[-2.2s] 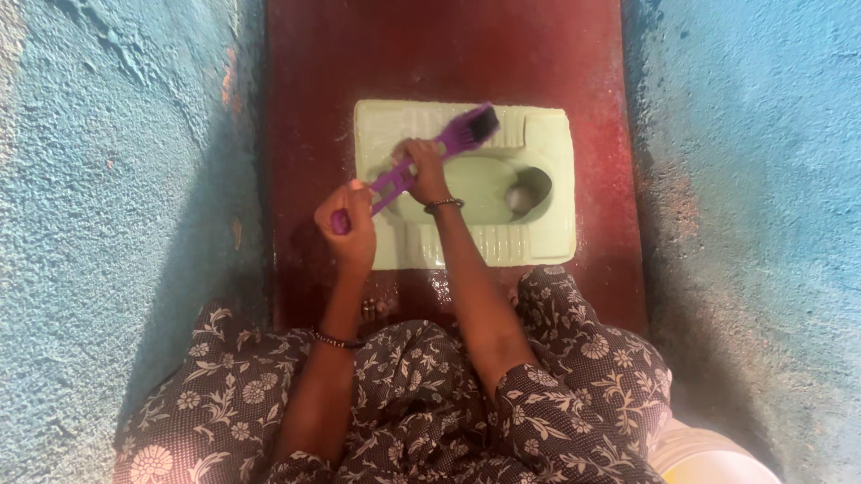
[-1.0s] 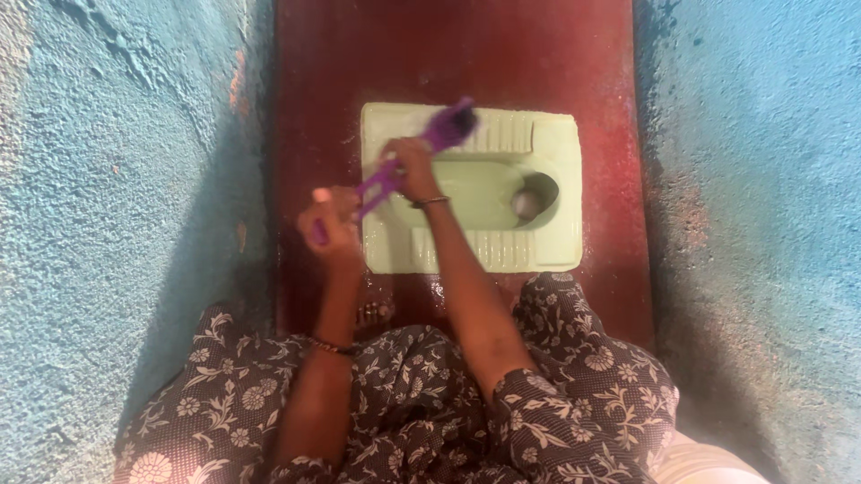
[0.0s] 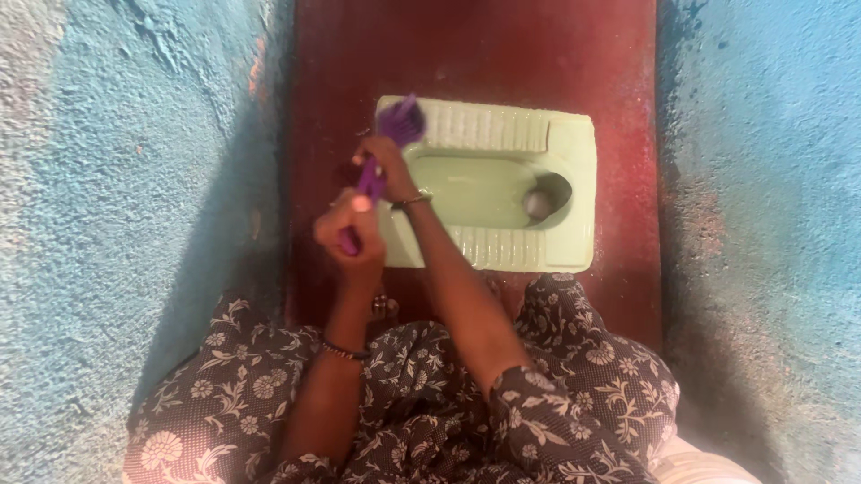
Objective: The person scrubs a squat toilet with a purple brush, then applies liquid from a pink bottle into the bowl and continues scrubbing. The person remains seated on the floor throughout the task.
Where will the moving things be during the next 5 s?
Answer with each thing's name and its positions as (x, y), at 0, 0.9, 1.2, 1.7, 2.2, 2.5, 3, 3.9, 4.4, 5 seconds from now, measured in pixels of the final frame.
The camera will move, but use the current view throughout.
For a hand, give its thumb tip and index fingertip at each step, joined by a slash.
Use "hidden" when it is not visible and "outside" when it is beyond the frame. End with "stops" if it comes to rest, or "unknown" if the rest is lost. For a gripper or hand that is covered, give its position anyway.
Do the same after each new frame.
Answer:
purple toilet brush: (377, 169) (375, 197) (384, 212) (448, 246) (419, 245) (473, 258) stops
left hand: (356, 195)/(356, 223) (349, 193)/(358, 203) (361, 193)/(361, 217) (368, 192)/(374, 234) (344, 197)/(357, 236) (417, 218)/(414, 255) (387, 203)/(390, 243) (424, 222)/(413, 257) (384, 208)/(388, 245) (390, 204)/(394, 235)
right hand: (355, 166)/(362, 157) (354, 186)/(359, 181) (355, 205)/(359, 196) (435, 237)/(439, 225) (413, 238)/(414, 229) (458, 243)/(467, 239) (461, 238)/(471, 239) (461, 241)/(463, 237) (469, 243)/(473, 242) (472, 243)/(478, 243)

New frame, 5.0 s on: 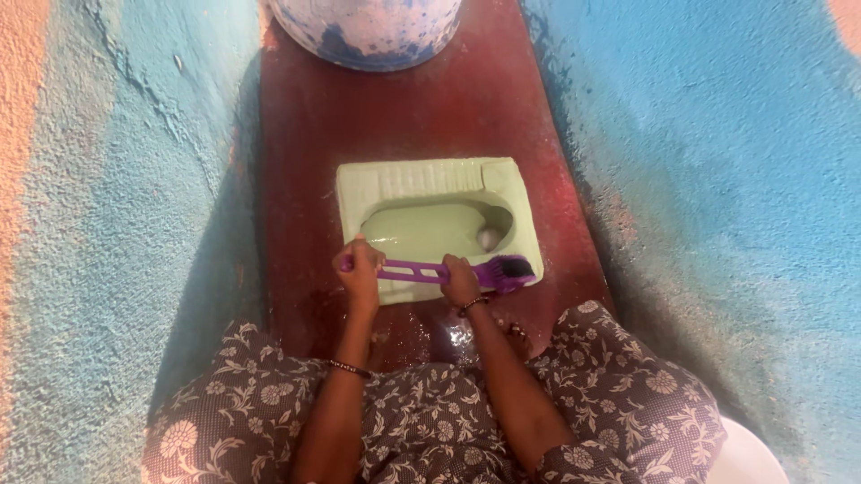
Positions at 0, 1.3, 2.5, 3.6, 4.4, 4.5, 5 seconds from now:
purple toilet brush: (436, 272) (426, 265) (431, 268) (416, 262) stops
right hand: (441, 267)/(445, 267) (430, 259)/(435, 259) (435, 263)/(441, 263) (419, 261)/(427, 261) (419, 262)/(426, 263) (409, 263)/(415, 262) (418, 259)/(426, 259)

